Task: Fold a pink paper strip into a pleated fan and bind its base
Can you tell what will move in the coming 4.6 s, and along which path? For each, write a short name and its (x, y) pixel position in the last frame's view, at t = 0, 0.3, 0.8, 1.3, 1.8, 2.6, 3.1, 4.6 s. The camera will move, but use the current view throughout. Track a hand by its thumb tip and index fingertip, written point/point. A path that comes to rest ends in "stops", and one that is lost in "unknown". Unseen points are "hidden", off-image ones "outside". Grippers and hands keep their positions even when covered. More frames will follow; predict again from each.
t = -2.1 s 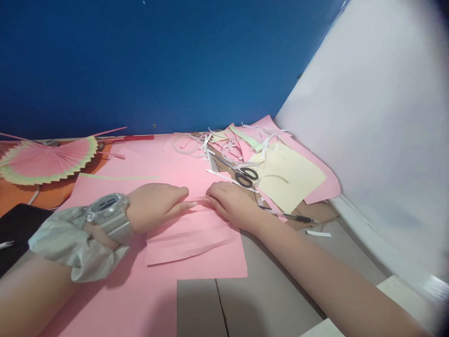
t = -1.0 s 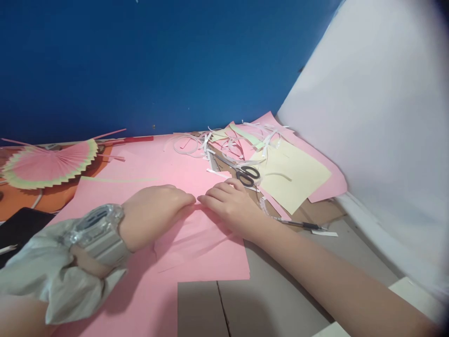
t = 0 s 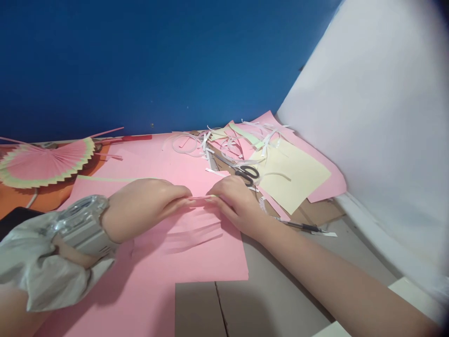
pink pleated paper with yellow-green edges: (184, 223) (185, 223) (183, 227) (181, 228) (183, 237) (177, 237) (174, 236) (180, 225)
left hand: (194, 203)/(188, 207) (194, 202)/(189, 204) (195, 208)/(195, 204) (198, 210)/(198, 209) (202, 215)/(198, 215) (194, 213)/(198, 215) (199, 214)/(196, 217) (188, 202)/(174, 214)
right hand: (211, 197)/(209, 199) (214, 197)/(209, 200) (207, 208)/(210, 205) (210, 216)/(208, 210) (210, 211)/(214, 214) (214, 209)/(208, 213) (212, 217)/(211, 220) (219, 200)/(212, 203)

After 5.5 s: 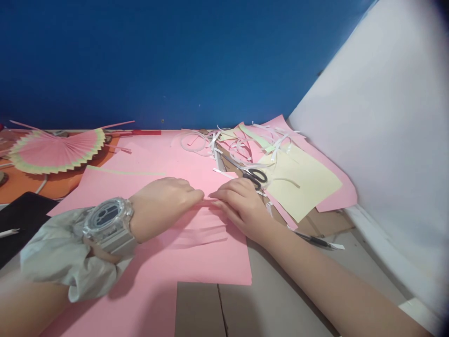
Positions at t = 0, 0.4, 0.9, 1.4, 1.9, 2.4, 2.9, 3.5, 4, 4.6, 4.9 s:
pink pleated paper with yellow-green edges: (192, 221) (190, 219) (190, 228) (185, 238) (190, 235) (189, 229) (191, 218) (200, 223) (204, 223) (208, 223) (213, 220)
left hand: (196, 203)/(192, 205) (196, 202)/(195, 201) (194, 206)/(200, 206) (200, 216)/(195, 219) (208, 214)/(196, 214) (198, 209)/(188, 211) (180, 194)/(185, 198) (197, 203)/(181, 204) (188, 201)/(188, 208) (200, 202)/(188, 202) (197, 195)/(191, 196)
right hand: (217, 202)/(211, 198) (223, 200)/(215, 201) (221, 204)/(217, 206) (213, 217)/(213, 218) (220, 210)/(216, 214) (213, 207)/(210, 204) (223, 196)/(217, 197) (219, 199)/(216, 203) (211, 203)/(212, 202) (212, 201)/(214, 200) (218, 198)/(220, 201)

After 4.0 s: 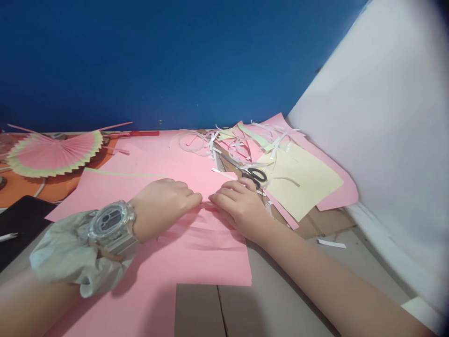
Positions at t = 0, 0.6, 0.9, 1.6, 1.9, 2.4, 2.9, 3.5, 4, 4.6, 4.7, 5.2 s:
pink pleated paper with yellow-green edges: (205, 223) (208, 223) (214, 219) (215, 228) (215, 228) (215, 232) (217, 221) (215, 220) (199, 211) (171, 229) (168, 232) (171, 156)
left hand: (189, 202)/(188, 208) (200, 202)/(188, 202) (198, 195)/(191, 196) (201, 201)/(196, 203) (199, 203)/(192, 207) (192, 204)/(194, 212) (195, 197)/(197, 196) (198, 193)/(197, 197) (187, 176)/(177, 187) (168, 198)/(163, 199) (166, 204)/(152, 213) (109, 182)/(131, 170)
right hand: (211, 203)/(212, 202) (212, 201)/(214, 200) (218, 198)/(220, 200) (210, 204)/(213, 203) (207, 207)/(213, 205) (210, 208)/(214, 211) (222, 199)/(218, 200) (221, 198)/(218, 198) (218, 191)/(224, 200) (206, 205)/(209, 212) (205, 207)/(214, 213) (223, 171)/(213, 176)

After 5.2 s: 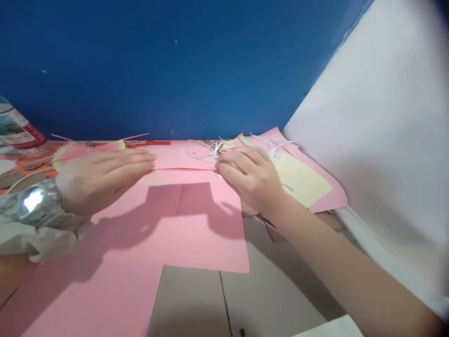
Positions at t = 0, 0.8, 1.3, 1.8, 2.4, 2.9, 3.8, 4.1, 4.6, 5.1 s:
pink pleated paper with yellow-green edges: (185, 161) (178, 206) (177, 206) (176, 206) (175, 204) (176, 212) (173, 236) (174, 249) (173, 252) (171, 257)
left hand: (137, 179)/(153, 171) (167, 230)/(174, 232) (158, 224)/(156, 229) (151, 225)/(160, 222) (155, 228)/(161, 221) (155, 226)/(155, 227) (157, 238)/(158, 236) (158, 229)/(152, 239) (160, 232)/(160, 232) (160, 236)/(154, 240)
right hand: (225, 173)/(218, 178) (192, 227)/(191, 226) (197, 215)/(201, 219) (203, 221)/(196, 221) (202, 218)/(194, 216) (197, 217)/(197, 221) (196, 223)/(203, 233) (195, 222)/(201, 229) (193, 223)/(198, 228) (191, 226)/(196, 230)

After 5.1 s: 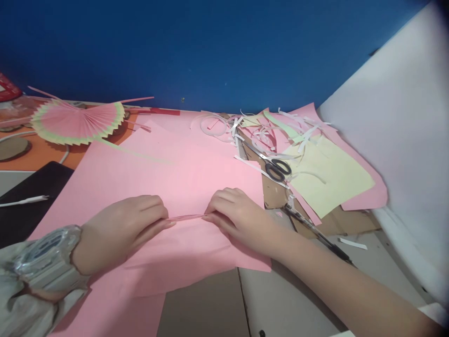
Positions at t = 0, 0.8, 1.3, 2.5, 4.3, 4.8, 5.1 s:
pink pleated paper with yellow-green edges: (182, 249) (185, 224) (184, 222) (185, 231) (186, 184) (177, 196) (177, 196)
left hand: (168, 224)/(161, 227) (151, 203)/(158, 200) (148, 202)/(157, 200) (154, 204)/(149, 204) (123, 211)/(141, 205) (169, 219)/(174, 211) (167, 217)/(171, 215)
right hand: (207, 216)/(212, 220) (222, 199)/(217, 200) (226, 199)/(220, 203) (222, 201)/(223, 206) (242, 193)/(231, 197) (206, 221)/(205, 213) (209, 214)/(208, 215)

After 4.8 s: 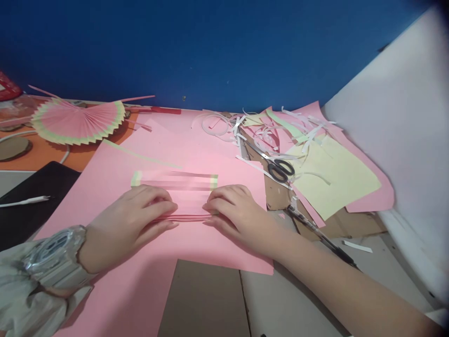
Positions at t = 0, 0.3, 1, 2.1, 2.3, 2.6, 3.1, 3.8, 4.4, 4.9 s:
left hand: (170, 220)/(175, 212) (168, 218)/(172, 215) (166, 215)/(177, 207) (193, 209)/(190, 211) (193, 209)/(190, 211) (187, 211)/(188, 209) (188, 210)/(188, 209) (194, 213)/(194, 208) (197, 217)/(195, 213) (192, 215)/(195, 217)
right hand: (208, 222)/(207, 213) (210, 214)/(210, 215) (216, 215)/(207, 213) (208, 212)/(208, 206) (209, 211)/(209, 207) (208, 223)/(211, 204) (213, 209)/(212, 207) (211, 213)/(213, 211) (209, 218)/(212, 215) (209, 218)/(207, 216)

